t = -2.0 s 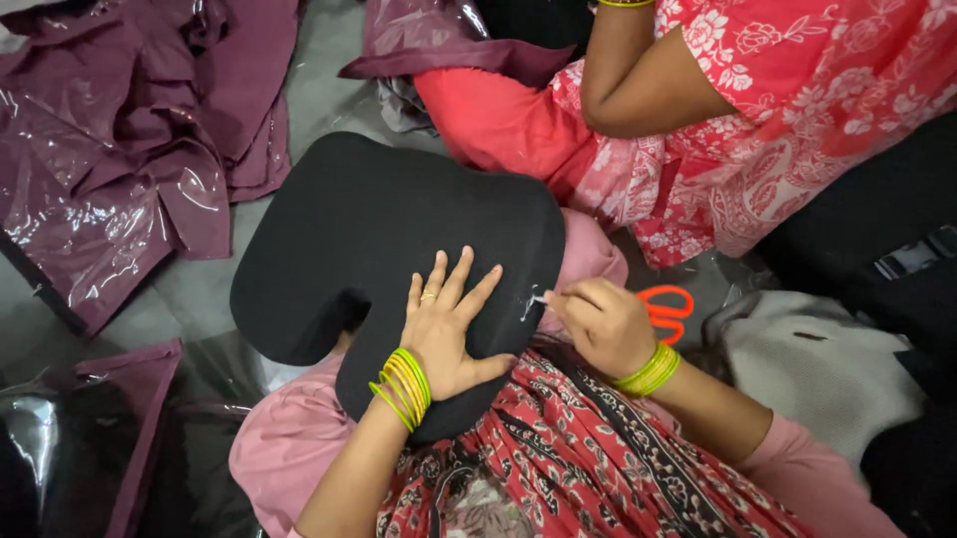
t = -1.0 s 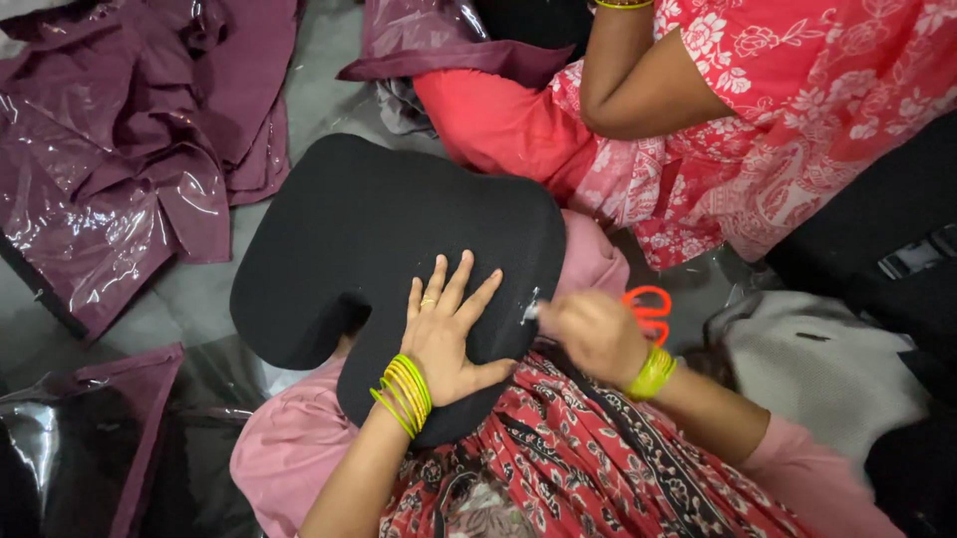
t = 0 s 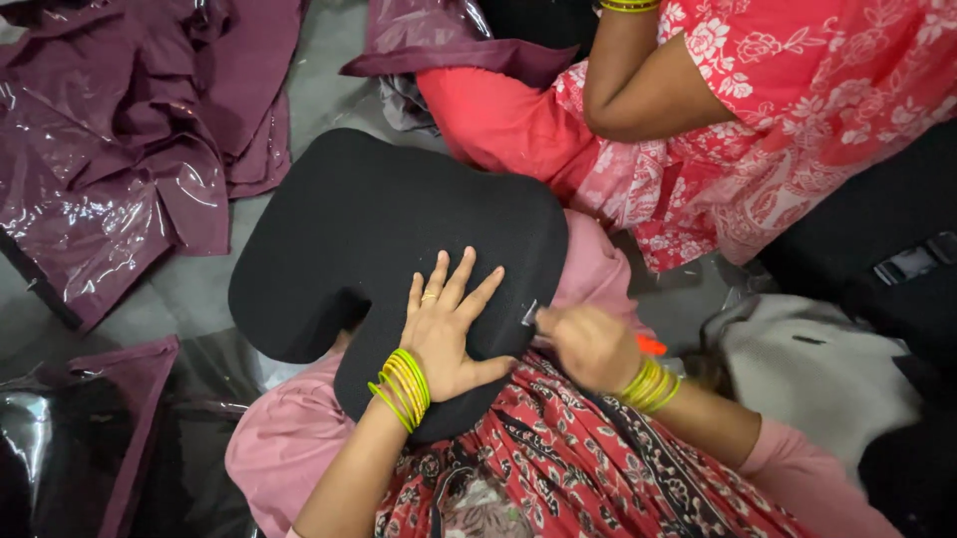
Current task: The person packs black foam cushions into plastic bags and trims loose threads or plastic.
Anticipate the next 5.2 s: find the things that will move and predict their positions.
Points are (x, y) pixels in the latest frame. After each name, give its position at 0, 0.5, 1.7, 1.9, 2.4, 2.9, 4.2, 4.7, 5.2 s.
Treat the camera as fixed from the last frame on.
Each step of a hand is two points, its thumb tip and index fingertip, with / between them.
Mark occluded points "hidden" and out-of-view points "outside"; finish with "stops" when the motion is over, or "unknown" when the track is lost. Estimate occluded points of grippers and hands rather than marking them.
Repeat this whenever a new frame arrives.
right hand: (555, 324)/(548, 315) (553, 320)/(546, 306) (556, 321)/(545, 305) (554, 322)/(547, 310) (552, 319)/(544, 304) (565, 311)/(561, 300) (523, 324)/(519, 307) (620, 274)/(615, 243) (525, 306)/(529, 297)

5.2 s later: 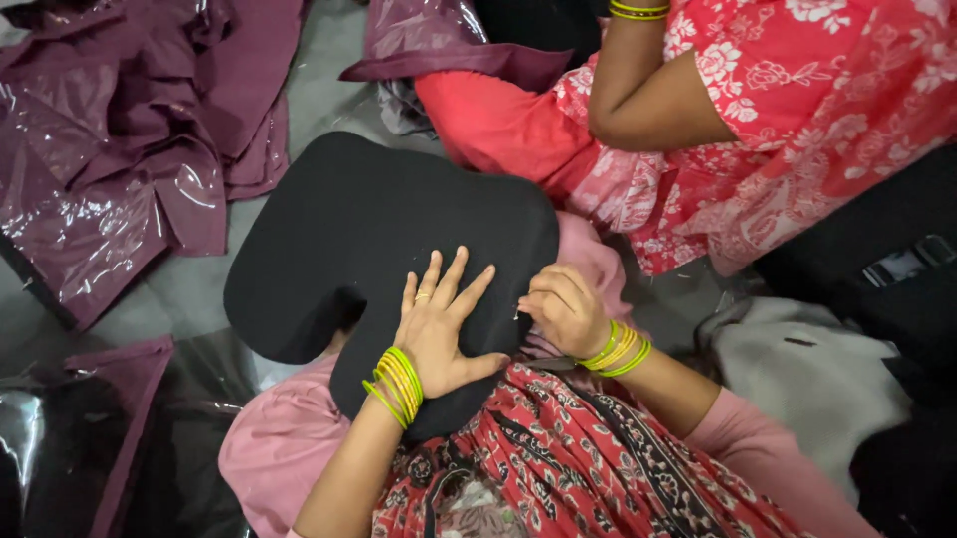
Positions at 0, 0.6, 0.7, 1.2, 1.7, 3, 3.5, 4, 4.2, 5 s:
orange-handled scissors: (556, 365) (556, 365) (556, 365) (556, 365) hidden (594, 356) (602, 363) (581, 303) (539, 279) (526, 273)
left hand: (502, 365)/(491, 268) (503, 366)/(493, 268) (502, 366)/(493, 268) (501, 367)/(490, 269) (499, 368)/(490, 271) (493, 362)/(484, 265) (451, 352)/(459, 257) (450, 384)/(442, 283) (443, 389)/(432, 294) (443, 388)/(439, 296)
right hand: (523, 307)/(528, 299) (596, 294)/(590, 268) (555, 308)/(552, 290) (559, 327)/(555, 318) (526, 333)/(515, 320) (616, 387)/(607, 350) (616, 384)/(614, 356) (598, 300)/(604, 273) (567, 279)/(563, 245) (558, 267)/(555, 241)

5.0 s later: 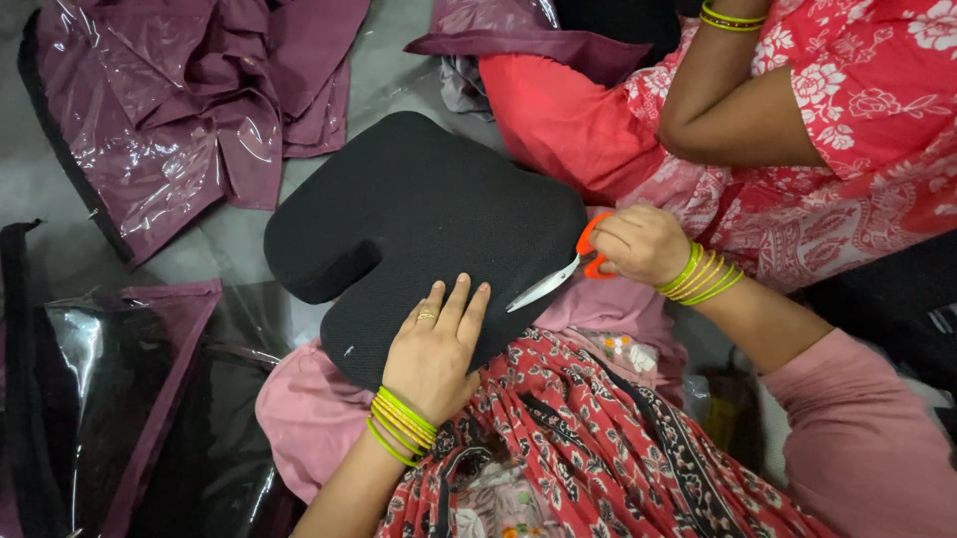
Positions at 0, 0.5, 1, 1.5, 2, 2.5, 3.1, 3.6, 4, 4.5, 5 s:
orange-handled scissors: (571, 267) (575, 270) (572, 272) (606, 283) (583, 290) (585, 287) (595, 364) (608, 376) stops
left hand: (473, 373)/(481, 282) (475, 375)/(482, 282) (473, 373)/(482, 282) (475, 374)/(479, 281) (475, 376)/(482, 282) (477, 377)/(485, 284) (477, 375)/(484, 282) (475, 378)/(479, 282) (465, 388)/(439, 288) stops
right hand: (600, 270)/(601, 244) (599, 274)/(599, 248) (595, 276)/(600, 252) (608, 305)/(621, 279) (604, 299)/(614, 273) (607, 291)/(617, 269) (621, 371)/(623, 342) (553, 354)/(546, 305) (579, 273)/(597, 214) (547, 296)/(543, 274) (532, 300)/(542, 288)

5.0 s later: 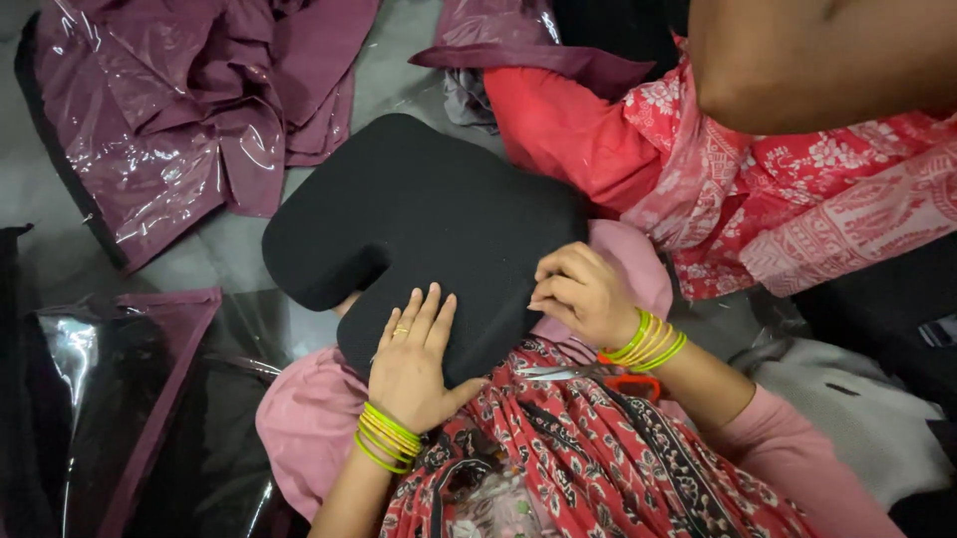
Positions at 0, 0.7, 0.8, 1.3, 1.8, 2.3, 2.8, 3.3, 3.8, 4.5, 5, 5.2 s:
black foam seat cushion: (423, 242) (432, 233) (438, 228) (438, 249) (432, 241) (431, 241) (431, 237) (431, 237) (430, 238) (429, 240) (430, 236) (388, 251)
left hand: (482, 383)/(447, 293) (497, 376)/(457, 292) (503, 377)/(460, 296) (500, 345)/(470, 268) (510, 355)/(485, 268) (510, 354)/(484, 268) (510, 349)/(484, 266) (510, 349)/(484, 266) (508, 347)/(484, 266) (508, 347)/(482, 266) (485, 376)/(483, 277) (398, 377)/(409, 306)
right hand: (534, 306)/(544, 294) (547, 292)/(555, 257) (552, 294)/(555, 256) (556, 298)/(555, 262) (550, 300)/(555, 268) (555, 293)/(558, 267) (555, 302)/(564, 293) (545, 312)/(551, 302) (557, 305)/(560, 294) (545, 309)/(547, 301) (555, 218)/(565, 183) (515, 256)/(507, 213)

